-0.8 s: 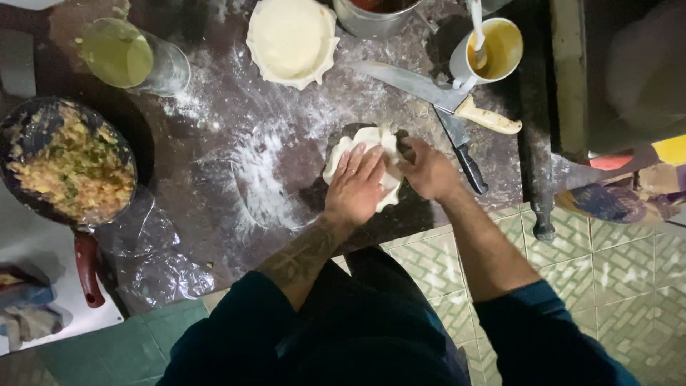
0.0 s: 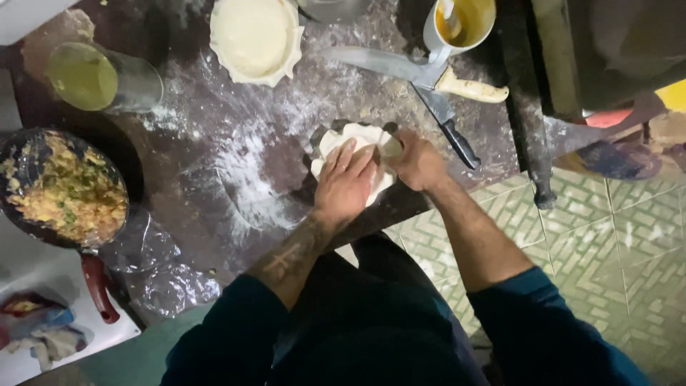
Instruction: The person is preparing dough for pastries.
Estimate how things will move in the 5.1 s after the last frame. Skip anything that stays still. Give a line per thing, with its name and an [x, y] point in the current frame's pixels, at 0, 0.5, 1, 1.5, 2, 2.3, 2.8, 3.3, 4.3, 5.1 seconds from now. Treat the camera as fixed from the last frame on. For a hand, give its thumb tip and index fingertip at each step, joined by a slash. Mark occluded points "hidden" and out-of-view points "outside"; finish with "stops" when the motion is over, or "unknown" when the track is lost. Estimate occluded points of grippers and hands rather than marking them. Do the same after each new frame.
small pie tin lined with dough: [354, 164] [358, 170] [361, 172] [359, 177] stops
left hand: [372, 179]/[372, 162] [376, 189]/[370, 172] [372, 191]/[368, 159] [371, 198]/[370, 170] [371, 205]/[376, 173] [374, 210]/[379, 173] [366, 202]/[376, 172] [365, 210]/[371, 190] [359, 215]/[370, 185] [365, 210]/[371, 201]
right hand: [383, 162]/[393, 148] [386, 164]/[399, 156] [390, 179]/[405, 167] [386, 175]/[403, 174] [388, 189]/[403, 183] [400, 179]/[405, 183] [388, 198]/[396, 204] [388, 199]/[390, 200] [392, 199]/[398, 200] [396, 185]/[397, 173]

